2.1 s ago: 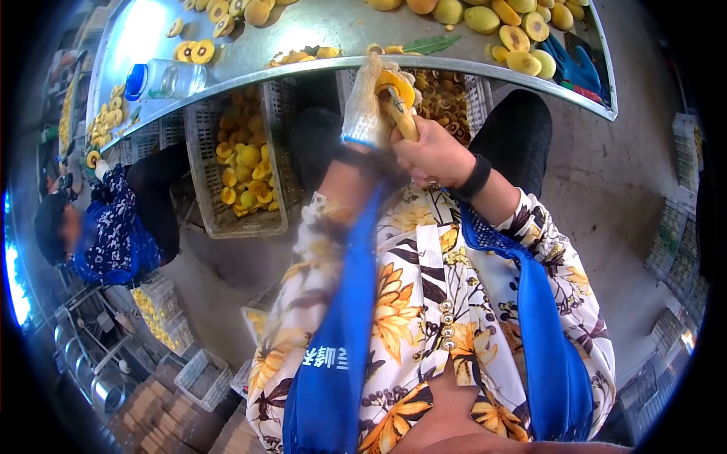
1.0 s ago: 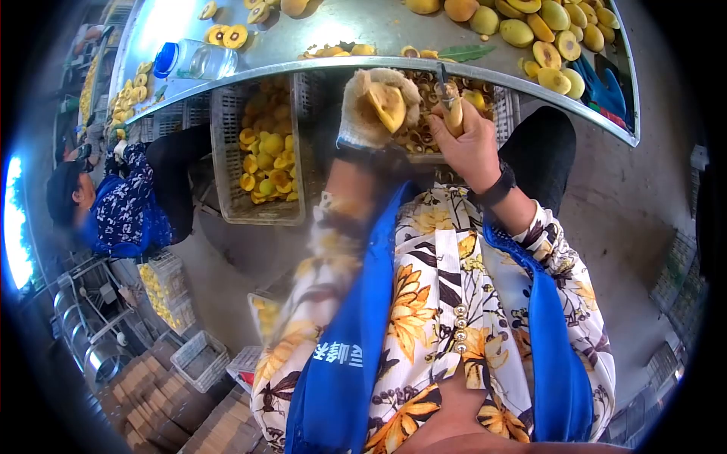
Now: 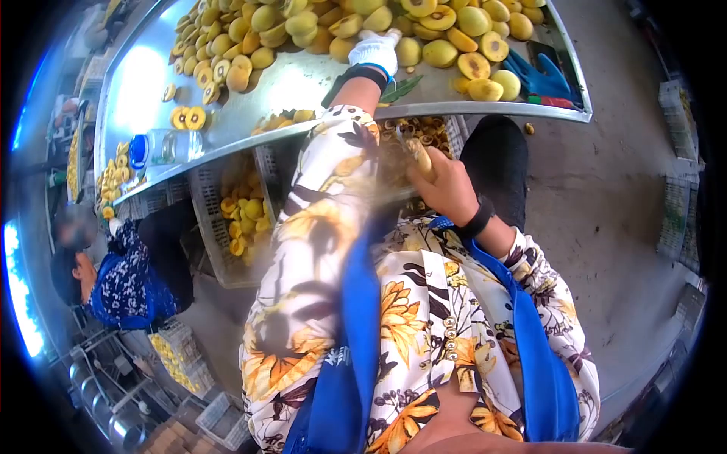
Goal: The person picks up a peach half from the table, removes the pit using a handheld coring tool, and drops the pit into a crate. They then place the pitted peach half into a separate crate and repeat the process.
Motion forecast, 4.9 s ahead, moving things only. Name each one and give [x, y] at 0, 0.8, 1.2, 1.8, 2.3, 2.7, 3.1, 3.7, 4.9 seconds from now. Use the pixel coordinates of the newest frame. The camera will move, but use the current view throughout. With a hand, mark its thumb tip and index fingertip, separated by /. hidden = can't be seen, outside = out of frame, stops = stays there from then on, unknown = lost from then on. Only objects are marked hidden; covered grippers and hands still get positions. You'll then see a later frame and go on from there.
wooden-handled coring tool: [418, 155] [408, 124] [383, 136] [382, 147] [390, 143] [389, 157] [385, 150] [377, 157] [375, 164]
orange-yellow peach half: [382, 45] [381, 141] [358, 135] [366, 133] [371, 132] [370, 145] [374, 129] [369, 135] [331, 147]
left hand: [387, 56]/[388, 34] [343, 99]/[378, 106] [313, 111]/[354, 108] [321, 109]/[360, 112] [326, 104]/[364, 110] [351, 98]/[375, 112] [358, 111]/[370, 119] [355, 111]/[368, 119] [296, 135]/[333, 129]
right hand: [409, 170]/[420, 161] [390, 144]/[400, 114] [378, 154]/[391, 137] [389, 168]/[399, 158] [400, 167]/[407, 156] [395, 173]/[399, 168] [386, 179]/[388, 184] [380, 185]/[384, 191] [373, 191]/[371, 187]

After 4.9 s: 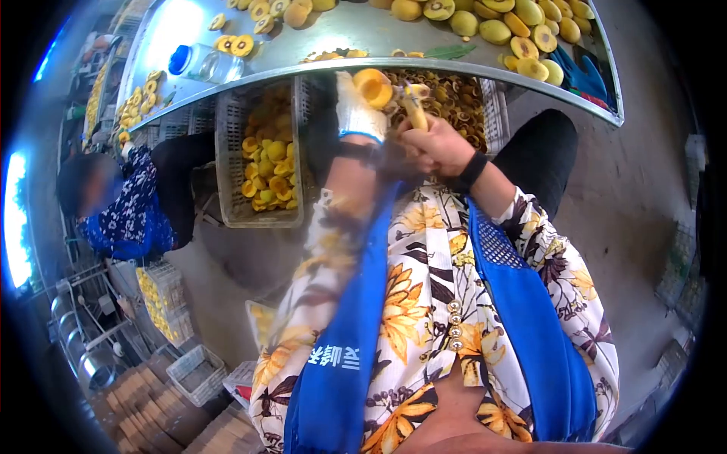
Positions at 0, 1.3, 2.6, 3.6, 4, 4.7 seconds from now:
wooden-handled coring tool: [413, 110] [487, 25] [417, 92] [426, 104] [415, 102] [393, 116]
yellow peach half: hidden [441, 26] [387, 81] [412, 74] [409, 81] [383, 93]
left hand: [338, 71]/[377, 74] [436, 39]/[444, 18] [362, 55]/[380, 61] [403, 60]/[406, 58] [384, 62]/[401, 65] [356, 71]/[378, 78]
right hand: [406, 135]/[404, 133] [469, 37]/[474, 35] [406, 105]/[424, 102] [418, 116]/[429, 117] [407, 127]/[412, 130] [390, 135]/[394, 133]

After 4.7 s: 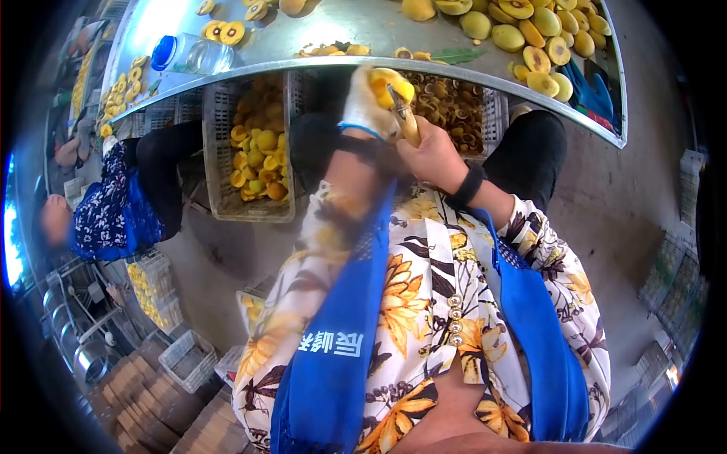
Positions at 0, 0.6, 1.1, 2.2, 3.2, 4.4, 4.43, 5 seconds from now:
wooden-handled coring tool: [404, 118] [486, 97] [485, 108] [500, 80] [453, 114] [427, 121] [428, 121] [433, 117]
yellow peach half: [418, 7] [418, 7] outside [442, 118] [424, 91] [423, 95] [423, 94] [391, 78]
left hand: [362, 62]/[385, 71] [408, 21]/[400, 6] [427, 7]/outside [438, 82]/[455, 92] [404, 70]/[422, 67] [414, 65]/[425, 72] [415, 65]/[426, 72] [374, 54]/[393, 59]
right hand: [401, 139]/[404, 137] [469, 112]/[472, 116] [471, 122]/[474, 122] [477, 97]/[490, 86] [447, 127]/[459, 114] [420, 144]/[421, 140] [419, 144]/[420, 140] [429, 151]/[421, 143]

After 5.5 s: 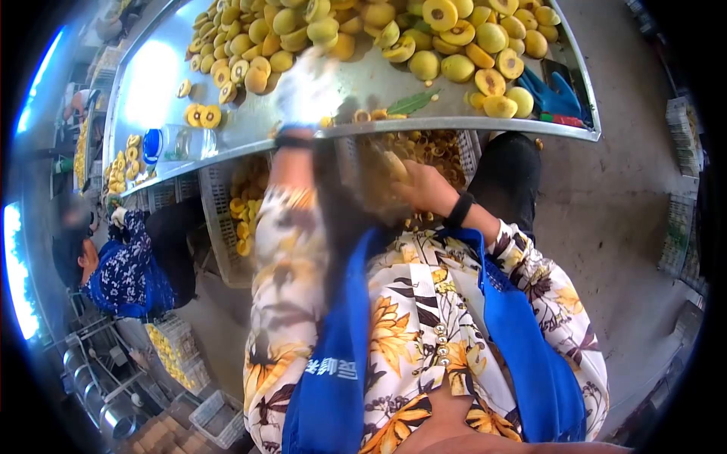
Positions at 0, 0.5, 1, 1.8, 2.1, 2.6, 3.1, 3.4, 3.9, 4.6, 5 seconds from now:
wooden-handled coring tool: [394, 166] [448, 92] [392, 129] [388, 160] [386, 165] [386, 164] [377, 179] [374, 180] [403, 172] [434, 118] [398, 142]
yellow peach half: hidden [384, 71] [353, 136] [354, 155] [365, 155] [366, 147] [371, 153] [375, 150] hidden hidden hidden
yellow peach half: [399, 49] [399, 49] [399, 49] [399, 49] [399, 49] [399, 49] [399, 49] [399, 49] [399, 49] [408, 131] [377, 156]
left hand: [332, 65]/[314, 53] [385, 88]/[393, 65] [330, 120]/[359, 113] [329, 132]/[359, 131] [335, 134]/[363, 132] [340, 136]/[358, 133] [353, 136]/[368, 136] [349, 127]/[369, 131] [264, 122]/[244, 121] [402, 149]/[406, 102] [351, 135]/[368, 130]
right hand: [395, 186]/[399, 176] [431, 99]/[427, 94] [380, 144]/[388, 132] [381, 180]/[394, 172] [383, 185]/[397, 178] [380, 186]/[387, 180] [372, 199]/[376, 203] [372, 206]/[375, 208] [399, 192]/[402, 188] [423, 129]/[417, 126] [381, 159]/[392, 144]

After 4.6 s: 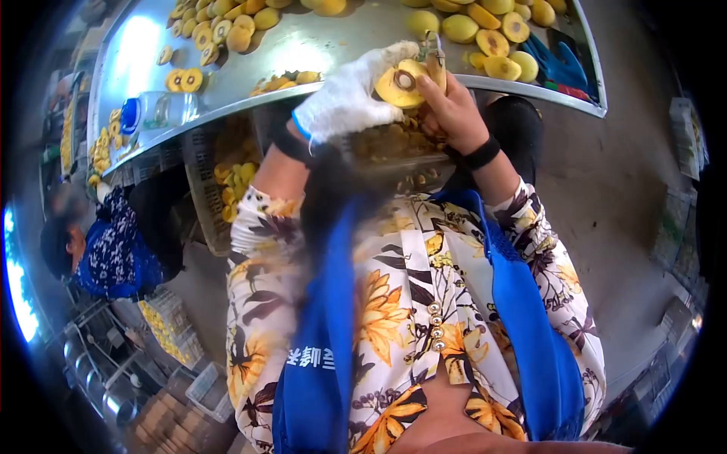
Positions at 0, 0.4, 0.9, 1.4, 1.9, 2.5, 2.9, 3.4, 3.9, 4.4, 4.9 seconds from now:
wooden-handled coring tool: [435, 68] [391, 94] [379, 123] [385, 121] [384, 133] [373, 137] [376, 137] [389, 133] [424, 133] [409, 75] [387, 112]
yellow peach half: [403, 84] [368, 112] [378, 105] [367, 103] [376, 109] [372, 108] [382, 109] [248, 130] hidden hidden hidden
greenish-yellow peach half: [423, 24] [423, 24] [423, 24] [423, 24] [423, 24] [423, 24] [423, 24] [423, 24] [417, 17] [382, 94] [362, 99]
left hand: [396, 101]/[403, 48] [337, 86]/[357, 80] [357, 92]/[373, 92] [329, 86]/[350, 84] [362, 81]/[375, 90] [348, 82]/[366, 87] [365, 77]/[383, 90] [234, 103]/[239, 103] [431, 35]/[430, 20] [353, 44]/[390, 70] [320, 78]/[358, 74]
right hand: [423, 79]/[414, 76] [371, 112]/[385, 97] [371, 136]/[377, 120] [385, 141]/[399, 132] [391, 153]/[398, 147] [367, 157]/[373, 156] [371, 166]/[375, 169] [388, 160]/[394, 159] [409, 151]/[423, 142] [392, 92]/[403, 65] [382, 131]/[401, 120]

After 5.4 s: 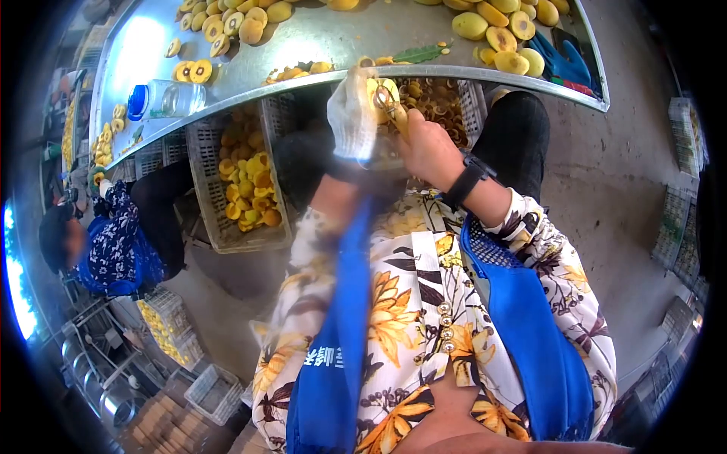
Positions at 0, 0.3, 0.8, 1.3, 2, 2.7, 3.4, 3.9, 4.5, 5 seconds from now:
wooden-handled coring tool: [396, 115] [397, 118] [386, 129] [378, 131] [369, 89] [474, 97] [494, 107] [422, 77] [393, 92] [399, 89]
greenish-yellow peach half: [469, 26] [469, 26] [469, 26] [469, 26] [469, 26] hidden hidden [353, 48] [378, 78] [385, 73]
pale yellow peach half: hidden hidden hidden hidden hidden hidden [370, 29] [360, 31] [342, 35] [342, 35]
left hand: [355, 72]/[380, 78] [361, 71]/[375, 70] [359, 73]/[378, 81] [341, 73]/[363, 77] [363, 90]/[358, 79] [478, 29]/[483, 7] [472, 52]/[471, 26] [313, 17]/[356, 21] [346, 55]/[362, 52] [368, 58]/[370, 48]
right hand: [396, 137]/[410, 131] [395, 140]/[406, 133] [381, 152]/[382, 150] [376, 162]/[374, 158] [382, 114]/[394, 108] [466, 115]/[470, 103] [477, 122]/[489, 104] [415, 94]/[429, 79] [407, 122]/[415, 114] [410, 122]/[420, 113]

